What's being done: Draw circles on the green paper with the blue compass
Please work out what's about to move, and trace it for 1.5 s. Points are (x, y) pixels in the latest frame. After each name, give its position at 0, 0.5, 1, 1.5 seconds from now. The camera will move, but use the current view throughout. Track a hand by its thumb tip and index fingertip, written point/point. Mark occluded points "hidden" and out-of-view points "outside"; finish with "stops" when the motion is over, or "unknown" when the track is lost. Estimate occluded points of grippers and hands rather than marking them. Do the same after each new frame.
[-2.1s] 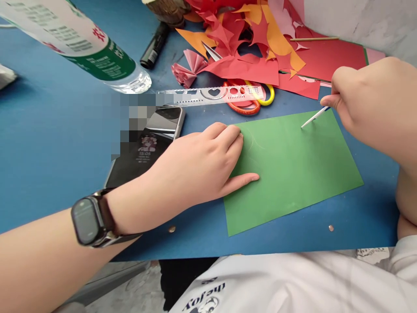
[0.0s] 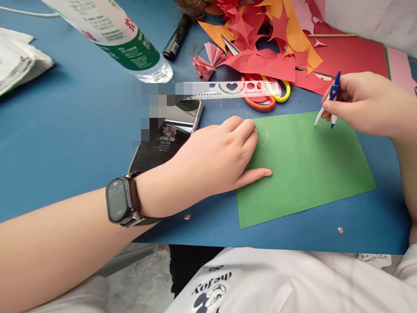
blue and white drawing compass: (332, 98) (312, 93) (297, 107) (297, 107)
right hand: (328, 107)/(324, 111) (303, 106)/(303, 105) (291, 117)/(289, 119) (290, 118)/(288, 120)

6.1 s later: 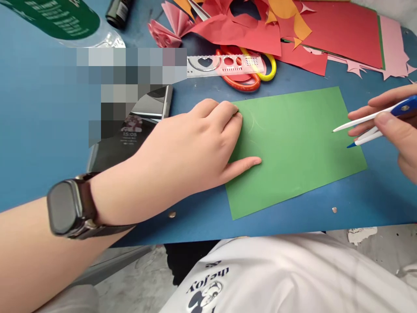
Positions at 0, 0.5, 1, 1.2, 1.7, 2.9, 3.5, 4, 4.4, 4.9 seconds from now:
blue and white drawing compass: (382, 117) (372, 116) (365, 118) (366, 122) (374, 113) (349, 113) (347, 112) stops
left hand: (258, 157)/(247, 129) (242, 145)/(241, 121) (240, 147)/(241, 127) (240, 147)/(243, 127) (240, 148)/(244, 129) (239, 148)/(240, 125) (239, 148)/(240, 124) (239, 148)/(238, 120) (239, 150)/(239, 121) (239, 152)/(240, 123)
right hand: (363, 121)/(365, 106) (354, 122)/(352, 109) (372, 111)/(354, 111) (363, 118)/(355, 118) (376, 111)/(365, 110) (353, 104)/(348, 104) (350, 105)/(348, 106) (345, 105)/(342, 102) stops

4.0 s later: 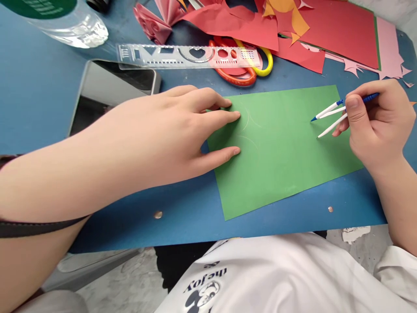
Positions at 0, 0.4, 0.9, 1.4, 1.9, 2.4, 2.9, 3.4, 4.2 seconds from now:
blue and white drawing compass: (343, 110) (344, 108) (343, 109) (342, 109) (342, 108) (341, 108) (341, 107) (341, 107) (333, 126)
left hand: (234, 146)/(234, 117) (234, 148)/(235, 118) (234, 149)/(235, 120) (230, 149)/(241, 118) (232, 148)/(239, 121) (233, 147)/(237, 120) (233, 147)/(236, 120) (236, 146)/(242, 123) (234, 151)/(238, 119)
right hand: (344, 103)/(340, 100) (344, 101)/(341, 98) (343, 102)/(339, 100) (344, 102)/(339, 102) (344, 102)/(339, 102) (344, 101)/(338, 101) (344, 100)/(339, 101) (343, 99)/(338, 102) (323, 137)/(328, 109)

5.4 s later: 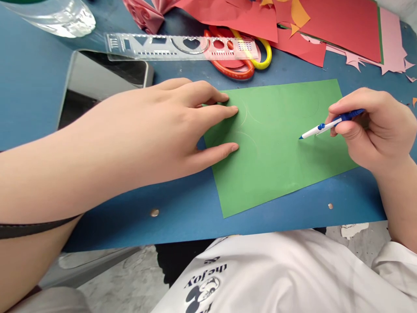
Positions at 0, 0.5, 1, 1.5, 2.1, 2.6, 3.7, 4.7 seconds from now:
blue and white drawing compass: (332, 124) (330, 125) (328, 127) (329, 127) (330, 124) (338, 105) (338, 105) (330, 122)
right hand: (326, 140)/(323, 111) (328, 141)/(320, 115) (326, 145)/(317, 115) (324, 144)/(316, 115) (348, 117)/(319, 107) (360, 84)/(342, 96) (362, 83)/(342, 99) (350, 116)/(329, 116)

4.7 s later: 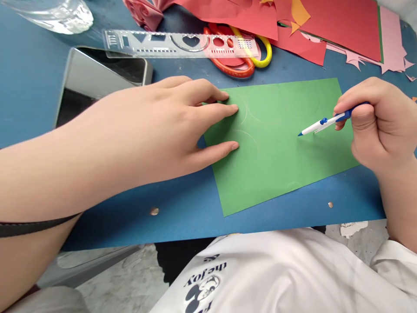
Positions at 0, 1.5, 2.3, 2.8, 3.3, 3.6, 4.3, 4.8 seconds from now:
blue and white drawing compass: (330, 121) (328, 126) (338, 104) (338, 104) (338, 104) (337, 104) (331, 117) (326, 127)
right hand: (351, 115)/(329, 114) (342, 130)/(317, 126) (355, 92)/(338, 99) (358, 87)/(342, 99) (359, 87)/(342, 98) (357, 89)/(341, 100) (355, 111)/(331, 112) (345, 127)/(320, 123)

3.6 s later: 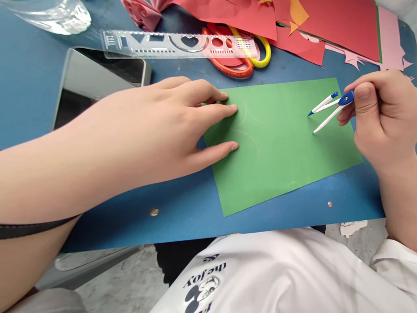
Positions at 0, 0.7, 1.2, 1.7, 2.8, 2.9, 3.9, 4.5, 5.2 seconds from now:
blue and white drawing compass: (336, 104) (330, 117) (325, 127) (325, 126) (336, 107) (336, 107) (337, 105) (328, 119) (328, 127)
left hand: (232, 144)/(246, 116) (231, 143)/(247, 113) (232, 143)/(243, 114) (230, 144)/(249, 111) (235, 141)/(236, 113) (233, 143)/(235, 115) (233, 143)/(244, 112) stops
right hand: (356, 89)/(340, 100) (354, 111)/(330, 112) (344, 127)/(319, 123) (343, 128)/(318, 123) (357, 95)/(339, 103) (358, 96)/(339, 102) (359, 93)/(339, 99) (351, 113)/(328, 114) (344, 128)/(326, 127)

